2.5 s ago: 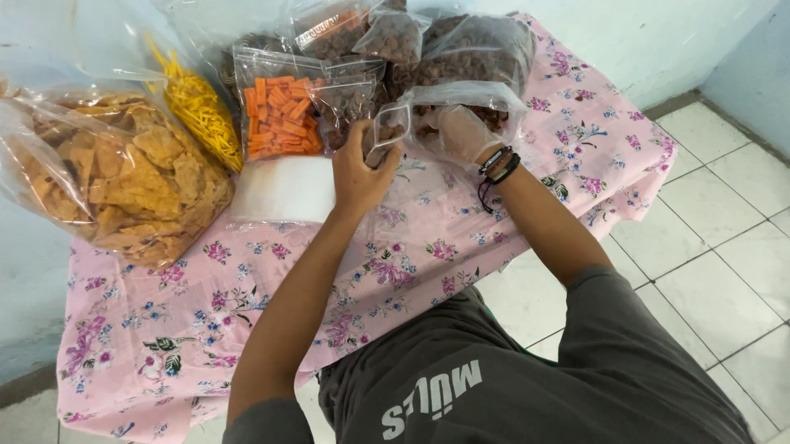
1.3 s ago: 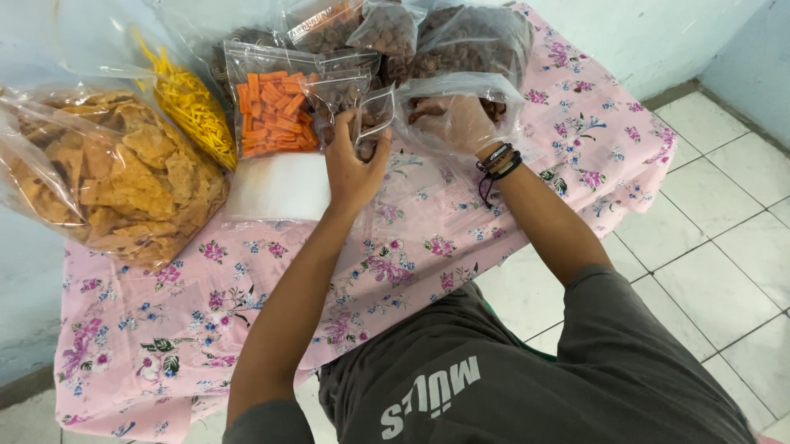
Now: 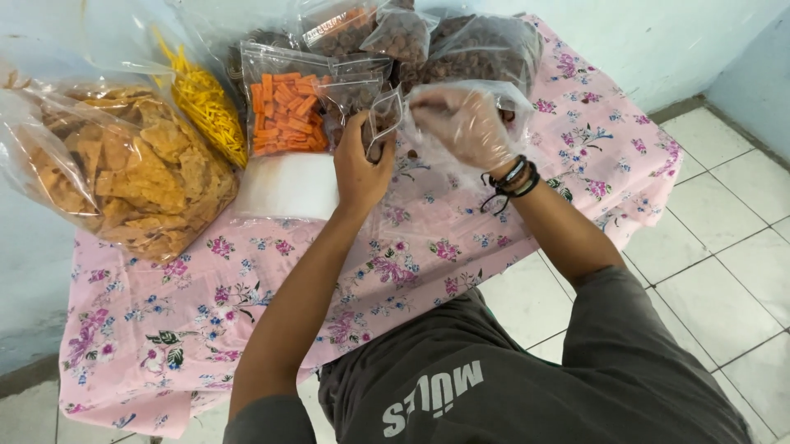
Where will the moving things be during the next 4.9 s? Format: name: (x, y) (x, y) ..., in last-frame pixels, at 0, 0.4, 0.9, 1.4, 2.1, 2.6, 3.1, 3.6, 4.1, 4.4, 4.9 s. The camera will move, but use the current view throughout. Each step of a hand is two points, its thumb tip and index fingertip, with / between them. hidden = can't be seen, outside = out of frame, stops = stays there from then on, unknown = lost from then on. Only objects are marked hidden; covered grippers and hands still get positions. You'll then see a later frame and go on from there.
right hand: (411, 115)/(407, 108) (370, 103)/(379, 95) (389, 68)/(384, 78) (408, 178)/(405, 176) (386, 92)/(369, 85) (436, 142)/(445, 130) (438, 126)/(439, 130) (433, 133)/(430, 125) (429, 124)/(429, 119) (434, 127)/(440, 126) (422, 131)/(425, 129)

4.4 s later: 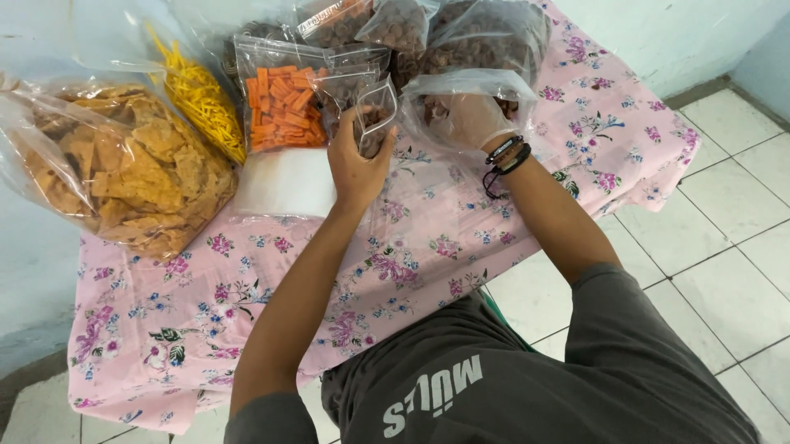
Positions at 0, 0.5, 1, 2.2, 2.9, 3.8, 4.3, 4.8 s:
small clear zip bag of brown snacks: (374, 121) (380, 123) (382, 124) (391, 136) (370, 121) (365, 121) (372, 120) (376, 120)
left hand: (398, 129)/(373, 109) (396, 133)/(377, 107) (394, 140)/(375, 111) (413, 141)/(393, 118) (405, 128)/(375, 104) (384, 119)/(365, 109) (407, 129)/(373, 105) (408, 134)/(374, 107)
right hand: (440, 121)/(446, 121) (427, 125)/(431, 123) (434, 124)/(430, 126) (387, 116)/(386, 108) (444, 141)/(451, 127) (441, 133)/(448, 122) (439, 121)/(437, 118) (446, 127)/(444, 124)

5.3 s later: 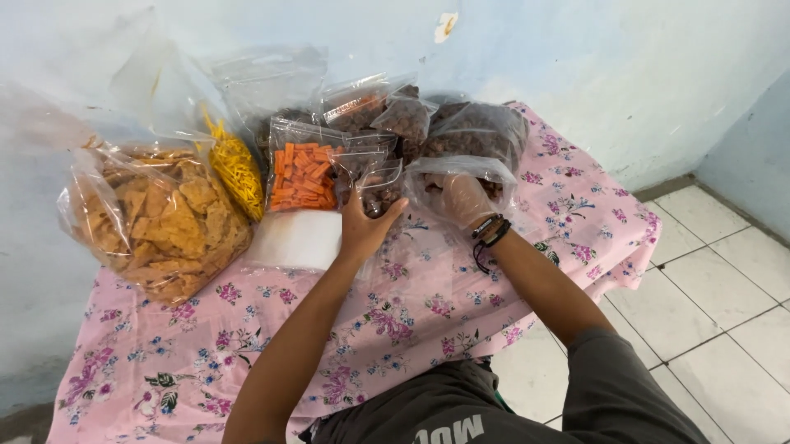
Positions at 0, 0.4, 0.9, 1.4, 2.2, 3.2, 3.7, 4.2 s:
small clear zip bag of brown snacks: (380, 192) (381, 192) (386, 198) stops
left hand: (406, 203)/(379, 180) (406, 204)/(385, 186) (410, 210)/(390, 189) (419, 215)/(396, 189) (413, 212)/(394, 192) (401, 196)/(389, 192) (404, 202)/(392, 182) (405, 201)/(392, 182)
right hand: (427, 202)/(421, 190) (427, 195)/(419, 184) (434, 199)/(427, 193) (410, 182)/(394, 176) (395, 174)/(395, 169) (445, 202)/(440, 198) (461, 196)/(464, 194) (444, 198)/(440, 194)

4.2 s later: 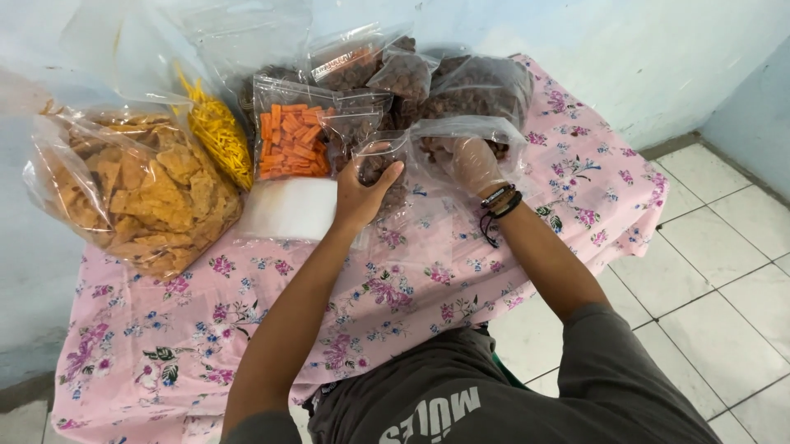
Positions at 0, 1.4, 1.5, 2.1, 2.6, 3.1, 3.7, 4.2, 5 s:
left hand: (403, 167)/(389, 146) (404, 164)/(390, 146) (404, 165)/(391, 147) (411, 171)/(393, 149) (415, 178)/(397, 151) (418, 177)/(395, 149) (418, 180)/(393, 163) (415, 176)/(395, 153) (412, 171)/(393, 150)
right hand: (443, 162)/(439, 158) (442, 163)/(430, 156) (440, 159)/(427, 151) (442, 155)/(436, 141) (394, 133)/(386, 129) (382, 152)/(394, 139) (363, 155)/(410, 152) (371, 157)/(414, 159) (465, 169)/(470, 170)

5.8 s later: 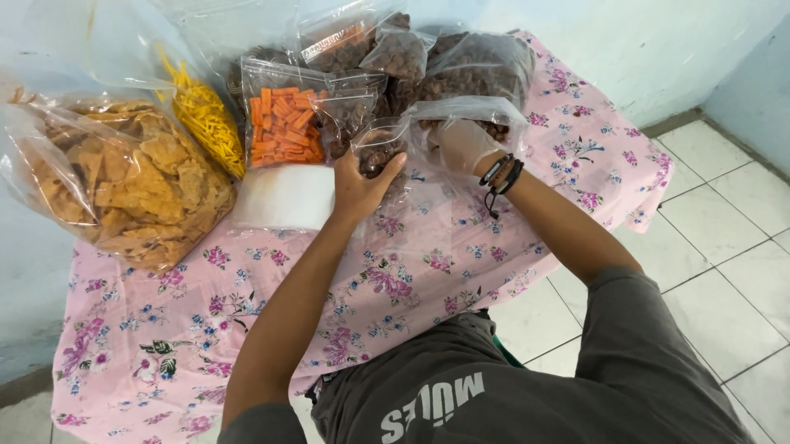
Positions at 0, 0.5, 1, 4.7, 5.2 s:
small clear zip bag of brown snacks: (381, 157) (379, 155) (383, 159) (395, 114) (397, 111)
right hand: (438, 150)/(435, 150) (437, 145)/(440, 139) (385, 126)/(372, 119) (396, 117)/(402, 110) (405, 119)/(402, 117)

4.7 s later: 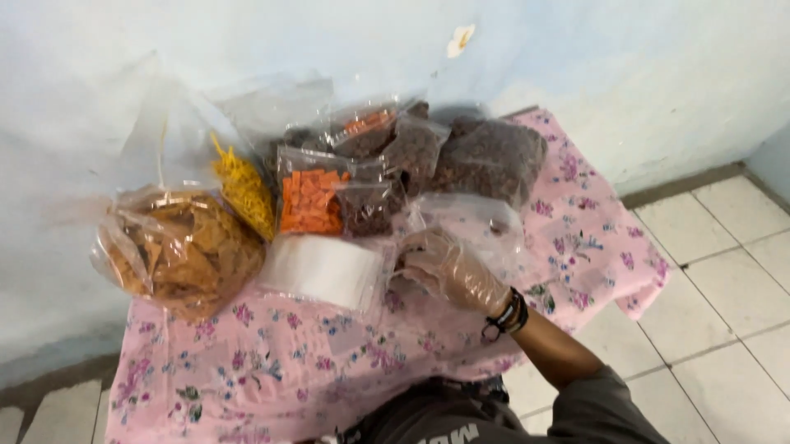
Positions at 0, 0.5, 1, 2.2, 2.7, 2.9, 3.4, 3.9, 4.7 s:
small clear zip bag of brown snacks: (405, 271) (407, 264) (408, 272) (418, 284) (416, 289) (415, 288) (414, 292) stops
right hand: (406, 276)/(411, 267) (413, 276)/(412, 267) (415, 257)/(413, 264) (425, 272)/(433, 263) (423, 277)/(428, 271) (423, 278)/(430, 270) (423, 280)/(430, 275) (425, 286)/(431, 281) (420, 280)/(423, 274)

